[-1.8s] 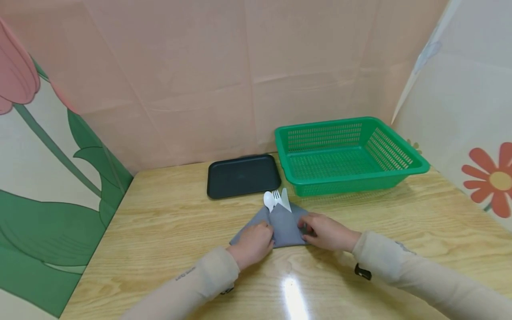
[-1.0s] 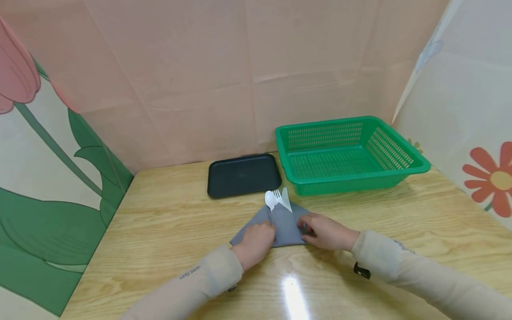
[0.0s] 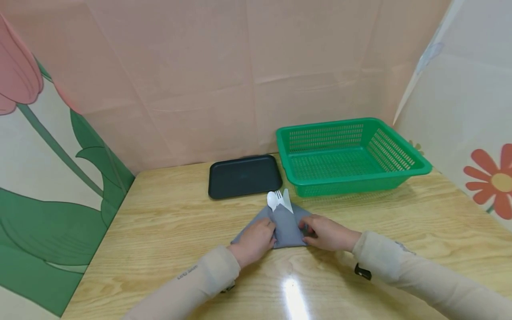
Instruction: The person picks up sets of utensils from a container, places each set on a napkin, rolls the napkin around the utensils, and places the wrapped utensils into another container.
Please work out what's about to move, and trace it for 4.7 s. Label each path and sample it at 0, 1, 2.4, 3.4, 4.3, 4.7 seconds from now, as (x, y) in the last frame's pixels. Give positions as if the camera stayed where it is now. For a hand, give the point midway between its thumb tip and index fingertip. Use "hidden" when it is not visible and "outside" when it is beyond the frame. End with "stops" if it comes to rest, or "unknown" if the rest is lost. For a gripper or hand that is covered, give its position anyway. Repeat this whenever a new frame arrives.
right hand: (311, 236) (334, 229) (332, 230) (314, 227) (300, 230) (297, 231)

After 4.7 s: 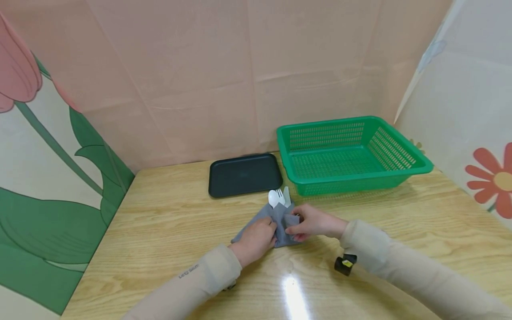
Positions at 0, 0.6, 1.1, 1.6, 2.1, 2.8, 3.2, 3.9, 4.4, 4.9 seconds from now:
right hand: (298, 230) (295, 232) (291, 233) (290, 234) (288, 236) (290, 238) (290, 236) (299, 231) stops

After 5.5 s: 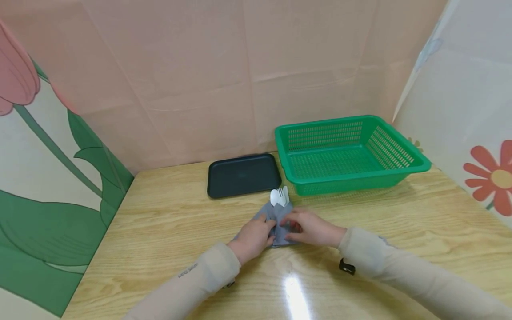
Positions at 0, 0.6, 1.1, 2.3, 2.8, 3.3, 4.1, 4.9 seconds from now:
gray cloth napkin: (279, 224) (277, 224) (269, 227) (269, 227) (269, 226) (269, 227) stops
left hand: (284, 231) (282, 232) (253, 229) (251, 229) (252, 225) (253, 224) (259, 219) (268, 215)

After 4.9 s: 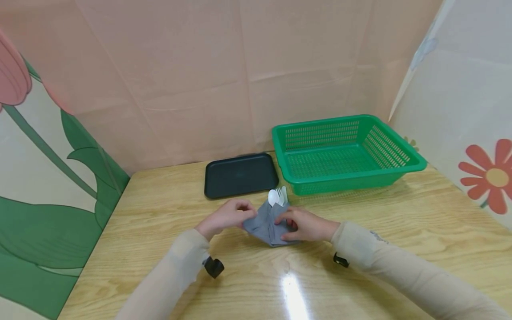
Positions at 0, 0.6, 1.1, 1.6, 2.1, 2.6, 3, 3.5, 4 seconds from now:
gray cloth napkin: (270, 224) (272, 225) (273, 225) (276, 225) (277, 225) (278, 225) (279, 225) (280, 225) (283, 226)
left hand: (265, 215) (273, 214) (275, 214) (279, 213) (282, 213) (282, 213) (282, 212) (283, 213) (290, 213)

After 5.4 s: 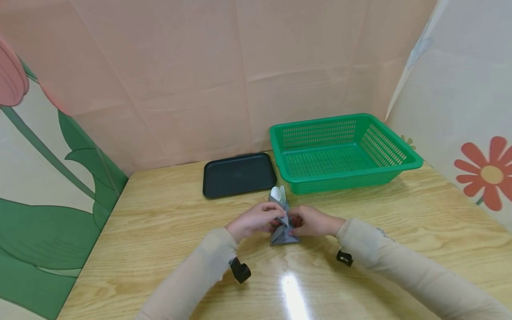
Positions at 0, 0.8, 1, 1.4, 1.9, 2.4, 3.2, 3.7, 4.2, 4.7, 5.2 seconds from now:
left hand: (295, 215) (295, 213) (293, 215) (288, 223) (289, 226) (291, 228) (294, 228) (294, 230) stops
right hand: (298, 231) (299, 230) (300, 229) (303, 230) (295, 221) (301, 222) (307, 226) (308, 229) stops

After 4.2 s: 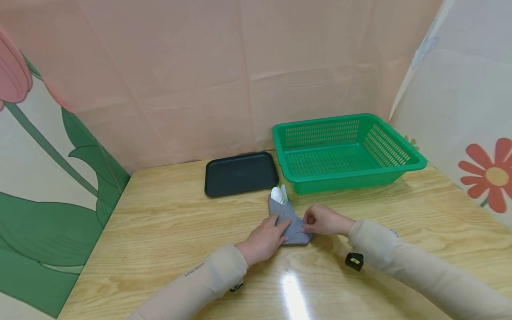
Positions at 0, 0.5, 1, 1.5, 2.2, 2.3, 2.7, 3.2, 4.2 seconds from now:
left hand: (297, 230) (298, 231) (298, 232) (299, 231) (298, 230) (298, 230) (286, 215) (283, 216) (290, 225)
right hand: (313, 229) (314, 231) (314, 228) (303, 227) (298, 227) stops

